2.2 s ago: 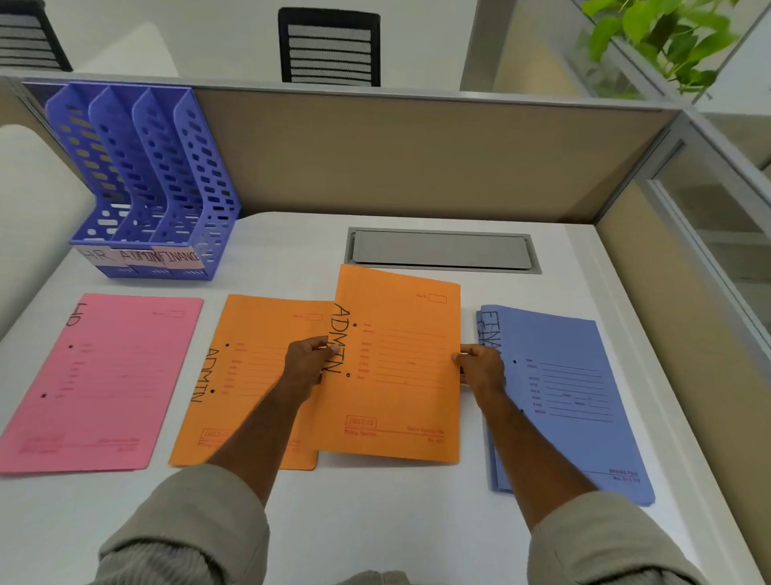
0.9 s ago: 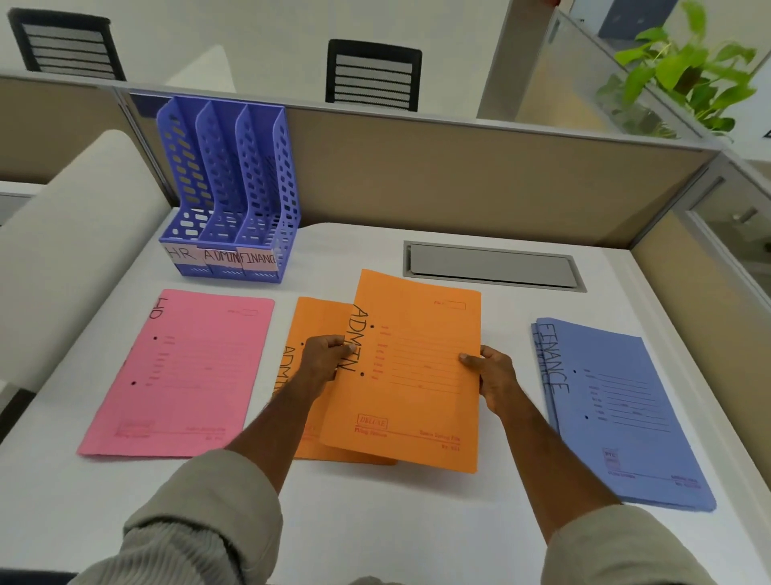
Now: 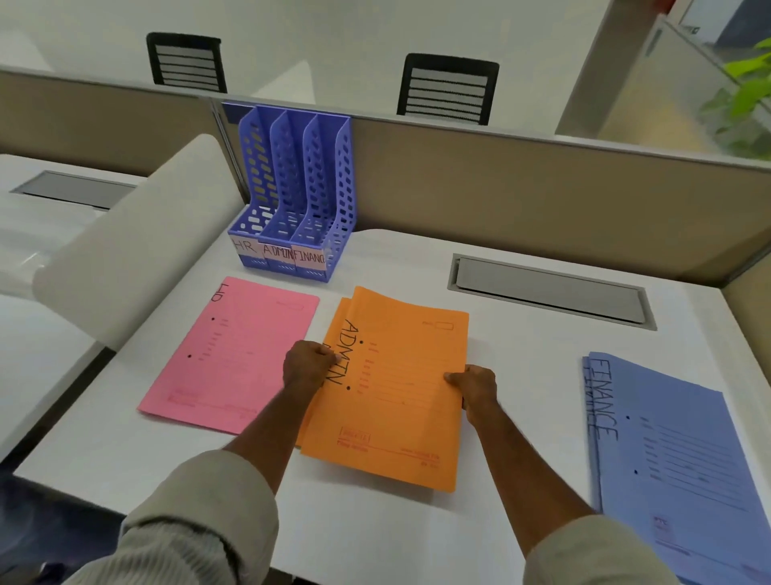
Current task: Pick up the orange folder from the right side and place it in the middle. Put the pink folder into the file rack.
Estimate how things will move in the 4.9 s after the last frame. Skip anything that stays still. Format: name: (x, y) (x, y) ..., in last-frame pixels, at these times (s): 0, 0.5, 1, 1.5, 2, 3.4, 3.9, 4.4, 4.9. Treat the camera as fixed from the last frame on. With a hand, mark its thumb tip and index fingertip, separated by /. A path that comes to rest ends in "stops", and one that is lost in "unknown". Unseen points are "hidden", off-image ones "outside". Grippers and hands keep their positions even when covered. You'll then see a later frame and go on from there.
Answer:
orange ADMIN folder: (394, 388) (370, 380) stops
left hand: (341, 356)/(335, 356) (321, 344)/(316, 348) (319, 344)/(316, 346) (316, 352)/(314, 355) (317, 332)/(305, 311) (243, 335)/(226, 302) (215, 326)/(207, 301) (207, 300)/(208, 293) (198, 282)/(201, 278)
right hand: (446, 378)/(448, 371) (419, 368)/(429, 362) (419, 364)/(427, 360) (417, 371)/(444, 359) (397, 343)/(428, 328) (288, 329)/(321, 308) (265, 339)/(298, 332) (266, 343)/(298, 333) (265, 334)/(284, 337)

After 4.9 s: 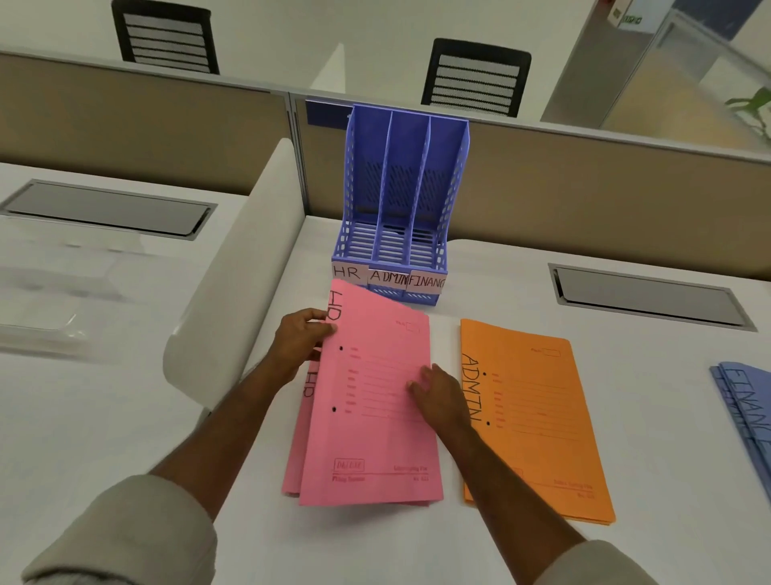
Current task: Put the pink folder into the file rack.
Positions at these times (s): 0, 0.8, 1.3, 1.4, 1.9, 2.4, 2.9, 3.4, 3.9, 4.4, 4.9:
pink HR folder: (376, 398) (399, 234) (385, 194) (384, 179) (376, 92) (362, 79) (359, 109) (351, 128) (358, 159) (357, 158) (351, 169)
left hand: (334, 327)/(334, 322) (408, 301)/(392, 265) (392, 305)/(375, 266) (393, 287)/(376, 249) (385, 212)/(371, 182) (373, 195)/(358, 166) (369, 217)/(358, 196) (361, 234)/(352, 218) (357, 249)/(348, 233) (359, 239)/(348, 219) (352, 221)/(339, 209)
right hand: (411, 380)/(423, 377) (413, 233)/(413, 233) (425, 144)/(424, 166) (424, 114)/(424, 142) (408, 19)/(413, 46) (372, 37)/(370, 49) (358, 95)/(369, 62) (345, 132)/(361, 87) (345, 157)/(363, 130) (343, 158)/(356, 135) (330, 155)/(342, 144)

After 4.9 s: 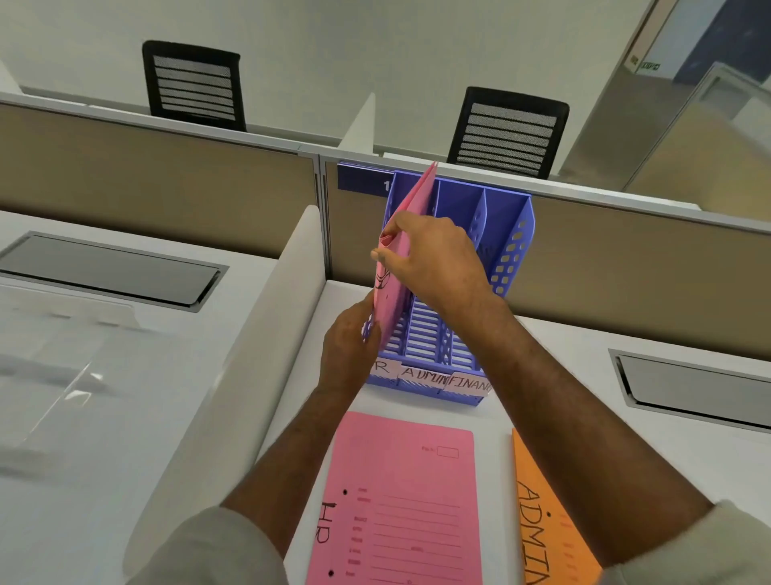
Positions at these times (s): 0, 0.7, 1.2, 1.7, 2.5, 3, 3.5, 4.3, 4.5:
pink HR folder: (395, 265) (379, 253) (386, 254) (402, 259) (379, 239) (380, 245) stops
left hand: (389, 319)/(372, 296) (388, 328)/(362, 298) (395, 353)/(361, 309) (402, 393)/(368, 338) (400, 355)/(375, 314) (396, 359)/(362, 316) (392, 401)/(362, 352) (360, 529)/(335, 479) (349, 525)/(326, 488)
right hand: (370, 251)/(385, 233) (358, 264)/(379, 197) (369, 291)/(407, 210) (383, 329)/(418, 250) (358, 317)/(372, 248) (366, 319)/(381, 254) (381, 347)/(413, 283) (416, 558)/(431, 498) (413, 565)/(426, 510)

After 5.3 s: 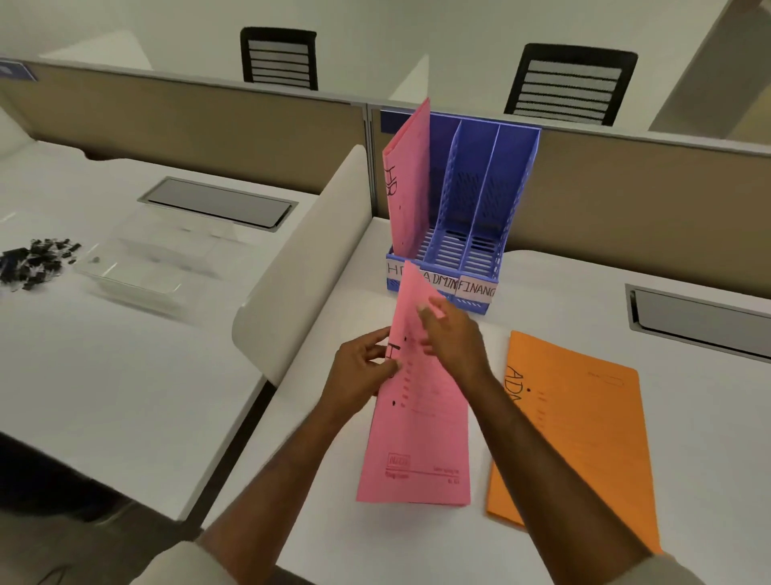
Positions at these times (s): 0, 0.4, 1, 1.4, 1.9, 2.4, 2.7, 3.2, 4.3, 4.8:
pink HR folder: (417, 398) (446, 378) (464, 236) (447, 130) (454, 106) (444, 123) (438, 139) (421, 173) (413, 182) (413, 182)
left hand: (396, 360)/(398, 325) (452, 384)/(438, 328) (415, 354)/(402, 292) (416, 259)/(403, 208) (427, 206)/(417, 172) (430, 205)/(425, 187) (427, 198)/(427, 175) (385, 190)/(378, 177) (401, 229)/(384, 203) (395, 265)/(379, 228)
right hand: (419, 301)/(430, 296) (456, 262)/(463, 262) (458, 122)/(470, 113) (432, 23)/outside (450, 31)/outside (441, 85)/(457, 52) (437, 117)/(452, 91) (409, 147)/(426, 124) (396, 217)/(418, 187) (412, 255)/(434, 219)

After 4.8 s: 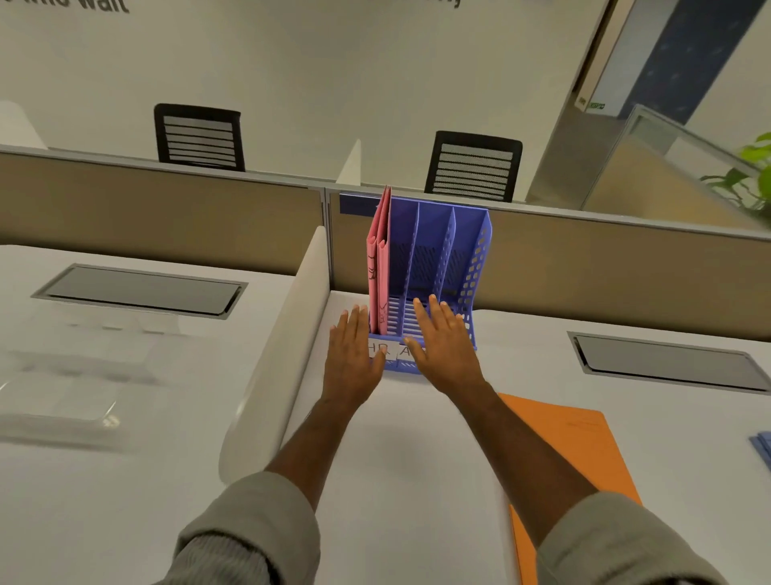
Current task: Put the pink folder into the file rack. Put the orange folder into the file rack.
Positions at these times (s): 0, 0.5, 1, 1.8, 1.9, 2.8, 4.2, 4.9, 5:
orange ADMIN folder: (576, 452) (576, 452) (576, 452) (576, 452) (576, 452) (544, 497) (459, 401) (483, 374) (486, 368)
left hand: (385, 348)/(363, 311) (395, 412)/(376, 368) (452, 464)/(433, 416) (550, 493)/(521, 447) (538, 488)/(510, 447) (535, 472)/(525, 459) (430, 413)/(429, 393) (512, 414)/(500, 368) (513, 422)/(494, 368)
right hand: (404, 337)/(419, 299) (435, 418)/(452, 378) (487, 474)/(503, 434) (594, 503)/(605, 466) (588, 502)/(597, 466) (585, 470)/(581, 457) (525, 393)/(554, 367) (515, 301)/(524, 262) (522, 297)/(530, 257)

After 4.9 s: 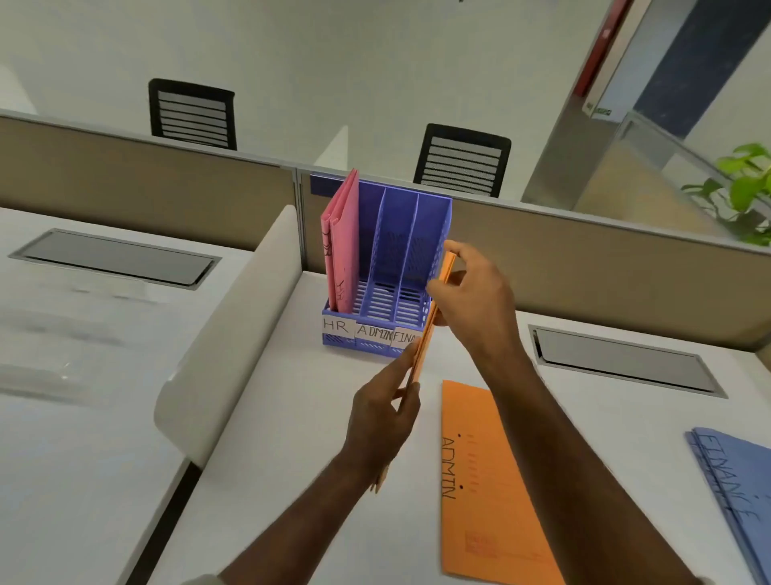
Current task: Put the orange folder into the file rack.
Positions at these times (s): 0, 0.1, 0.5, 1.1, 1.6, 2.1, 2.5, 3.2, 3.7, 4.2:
orange ADMIN folder: (422, 350) (425, 343) (426, 242) (408, 174) (397, 190) (386, 193) (394, 198) (397, 202) (397, 216) (387, 228)
left hand: (424, 379)/(415, 336) (426, 387)/(414, 338) (416, 316)/(408, 265) (400, 255)/(390, 223) (391, 268)/(383, 244) (390, 271)/(385, 263) (394, 275)/(387, 260) (392, 277)/(385, 260) (388, 281)/(382, 263) (384, 285)/(376, 264)
right hand: (432, 274)/(447, 240) (435, 270)/(448, 235) (442, 180)/(461, 134) (410, 149)/(429, 100) (389, 181)/(402, 140) (374, 189)/(385, 150) (380, 193)/(397, 155) (386, 191)/(407, 156) (384, 208)/(404, 181) (371, 238)/(382, 215)

